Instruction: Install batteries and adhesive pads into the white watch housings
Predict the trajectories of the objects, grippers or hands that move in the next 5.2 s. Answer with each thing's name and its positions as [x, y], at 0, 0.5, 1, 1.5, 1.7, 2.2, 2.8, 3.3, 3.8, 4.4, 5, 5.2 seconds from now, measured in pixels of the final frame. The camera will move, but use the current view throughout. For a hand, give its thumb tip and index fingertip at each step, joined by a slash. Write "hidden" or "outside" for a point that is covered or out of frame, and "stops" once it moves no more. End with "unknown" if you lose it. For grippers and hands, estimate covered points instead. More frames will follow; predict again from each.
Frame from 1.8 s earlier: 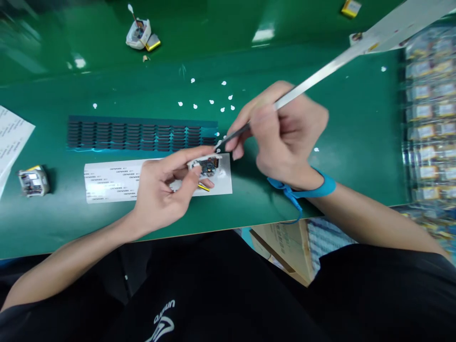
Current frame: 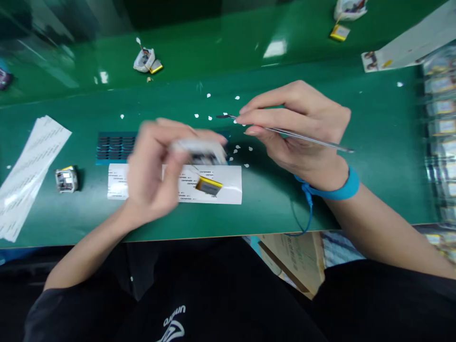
metal tweezers: [285, 132] [278, 191] [262, 198] [264, 192] [259, 182] [259, 180] [258, 176] [256, 183] [287, 145] [282, 164] [259, 165] [298, 145]
white watch housing with battery: [202, 152] [180, 131] [192, 146] [195, 147] [194, 140] [184, 132] [60, 61] [17, 71] stops
white watch housing with battery: [145, 60] [145, 60] [145, 60] [145, 60] [145, 60] [145, 60] [145, 60] [90, 53] [185, 142] [197, 156] [194, 156] [193, 160]
black adhesive foam pad: [222, 117] [208, 140] [196, 160] [199, 162] hidden hidden hidden hidden hidden hidden hidden hidden
left hand: [199, 134]/[205, 148] [188, 134]/[173, 142] [200, 146]/[178, 154] [208, 150]/[181, 161] [205, 144]/[192, 140] [196, 135]/[179, 130] [67, 26]/[58, 16] [112, 52]/[99, 53] [199, 139]/[202, 131] [206, 153]/[215, 140] [203, 154]/[209, 144] [203, 152]/[206, 152]
right hand: [243, 129]/[233, 127] [230, 174]/[214, 180] [227, 183]/[210, 184] [230, 176]/[211, 177] [221, 172]/[208, 168] [224, 166]/[206, 162] [227, 165]/[211, 165] [229, 164]/[200, 166] [246, 138]/[233, 128] [236, 160]/[216, 152] [227, 165]/[206, 151] [253, 146]/[226, 140]

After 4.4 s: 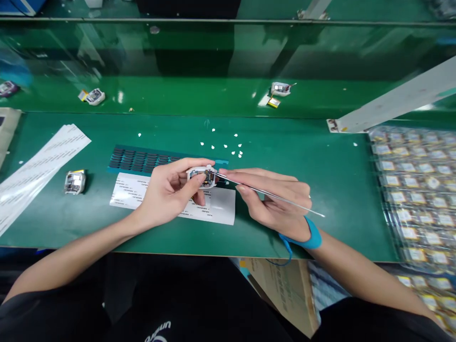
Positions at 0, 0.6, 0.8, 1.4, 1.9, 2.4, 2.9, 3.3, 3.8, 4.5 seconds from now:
metal tweezers: [267, 193] [251, 191] [278, 181] [227, 193] [229, 209] [232, 198] [222, 210] [223, 210] [237, 191] [237, 191]
white watch housing with battery: [202, 178] [198, 177] [198, 180] [203, 190] [204, 191] [203, 185] [202, 186] [202, 189] [208, 191] [205, 184]
left hand: [211, 176]/[218, 167] [207, 177]/[212, 169] [208, 175]/[209, 175] [209, 191]/[213, 191] [210, 190]/[213, 191] [205, 189]/[210, 180] [209, 191]/[208, 178] [211, 186]/[204, 187] [214, 195]/[211, 187] [209, 181]/[209, 181]
right hand: [234, 185]/[220, 177] [226, 188]/[212, 175] [247, 176]/[228, 169] [219, 184]/[216, 187] [227, 185]/[214, 183] [233, 172]/[214, 165] [235, 183]/[213, 182] [227, 186]/[210, 180] [214, 189]/[216, 188] [212, 202]/[218, 208]

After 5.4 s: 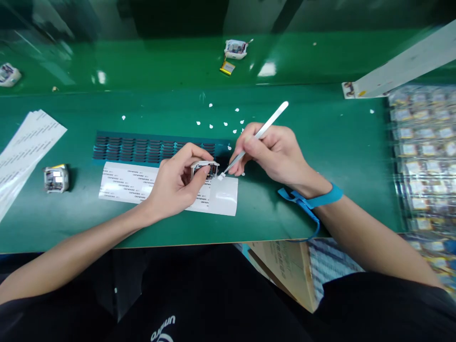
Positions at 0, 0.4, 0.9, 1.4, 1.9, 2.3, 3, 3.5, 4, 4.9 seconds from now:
metal tweezers: [255, 138] [262, 142] [261, 140] [281, 144] [258, 135] [260, 145] [282, 144] [277, 176] [244, 200] [252, 199]
white watch housing with battery: [205, 170] [218, 182] [220, 183] [220, 189] [219, 175] [216, 176] [226, 199] [173, 128] [186, 143] [194, 142]
black adhesive foam pad: hidden hidden hidden hidden hidden hidden [222, 128] [212, 135] [194, 159] hidden
left hand: [209, 169]/[211, 164] [219, 194]/[236, 182] [219, 194]/[238, 177] [218, 188]/[229, 186] [214, 172]/[221, 170] [212, 171]/[217, 171] [221, 187]/[233, 183] [175, 127]/[179, 130] [194, 148]/[173, 158] [205, 146]/[191, 138]
right hand: [239, 140]/[236, 157] [239, 147]/[239, 164] [237, 147]/[237, 162] [247, 149]/[241, 163] [234, 147]/[241, 160] [234, 153]/[232, 164] [245, 140]/[233, 140] [243, 152]/[228, 151] [220, 176]/[210, 177] [221, 179]/[207, 176]

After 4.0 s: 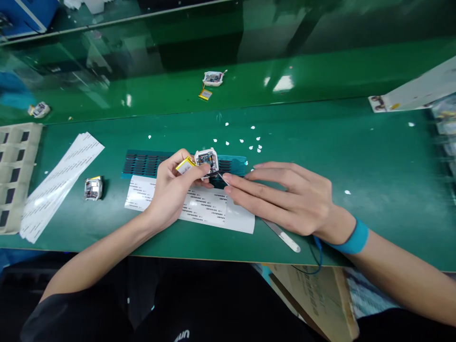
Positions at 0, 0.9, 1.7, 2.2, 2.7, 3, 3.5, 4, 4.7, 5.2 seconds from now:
metal tweezers: [264, 219] [272, 218] [276, 210] [273, 206] [322, 262] [287, 246] [291, 214] [270, 204] [306, 208] [266, 212]
white watch housing with battery: [207, 161] [215, 160] [159, 102] [109, 98] stops
white watch housing with battery: [213, 79] [213, 79] [213, 79] [213, 79] [213, 79] [186, 84] [185, 107] [174, 85] [228, 172] [231, 190]
left hand: [213, 165]/[193, 174] [224, 164]/[211, 156] [166, 109]/[159, 98] unknown
right hand: [238, 193]/[228, 192] [239, 196]/[226, 192] [249, 187]/[233, 181] [253, 189]/[234, 185] [278, 231]/[255, 216] [251, 222]/[238, 212] [261, 201]/[243, 194] [256, 192]/[235, 187] [290, 198]/[261, 204] [246, 192]/[245, 186]

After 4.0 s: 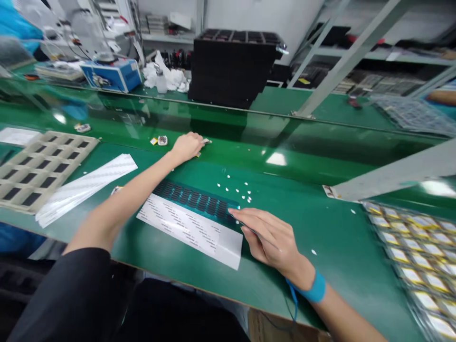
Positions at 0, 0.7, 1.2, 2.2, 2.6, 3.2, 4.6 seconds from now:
metal tweezers: [255, 233] [274, 234] [252, 237] [244, 231] [250, 240] [247, 243] [253, 217]
white watch housing with battery: [203, 142] [230, 206] [230, 219] [224, 221] [224, 223] [223, 222] [225, 230]
left hand: [206, 144]/[203, 145] [233, 207]/[240, 202] [234, 221]/[243, 214] [226, 218]/[232, 221] [227, 221]/[232, 223] [225, 218]/[232, 224] [228, 229]/[223, 226]
right hand: [247, 224]/[234, 215] [266, 226]/[249, 229] [240, 222]/[240, 217] [244, 215]/[239, 216] [242, 219]/[237, 218] [244, 218]/[238, 216] [230, 222]/[227, 223]

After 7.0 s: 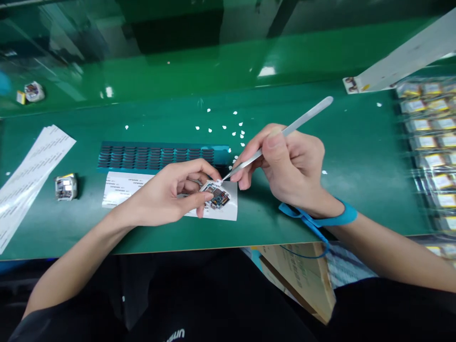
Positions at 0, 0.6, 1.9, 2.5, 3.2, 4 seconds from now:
metal tweezers: [274, 141] [270, 144] [254, 143] [255, 150] [261, 159] [276, 188]
white watch housing with battery: [215, 195] [223, 186] [214, 174] [220, 185] [221, 187] [185, 139]
left hand: [218, 197]/[219, 188] [226, 198]/[224, 175] [213, 172]/[217, 170] [211, 180]/[220, 181] [206, 179]/[217, 184] [185, 137]/[186, 139]
right hand: [267, 134]/[244, 165] [256, 135]/[241, 167] [233, 155]/[239, 169] [234, 164]/[233, 172] [237, 167]/[227, 174] [247, 172]/[224, 161]

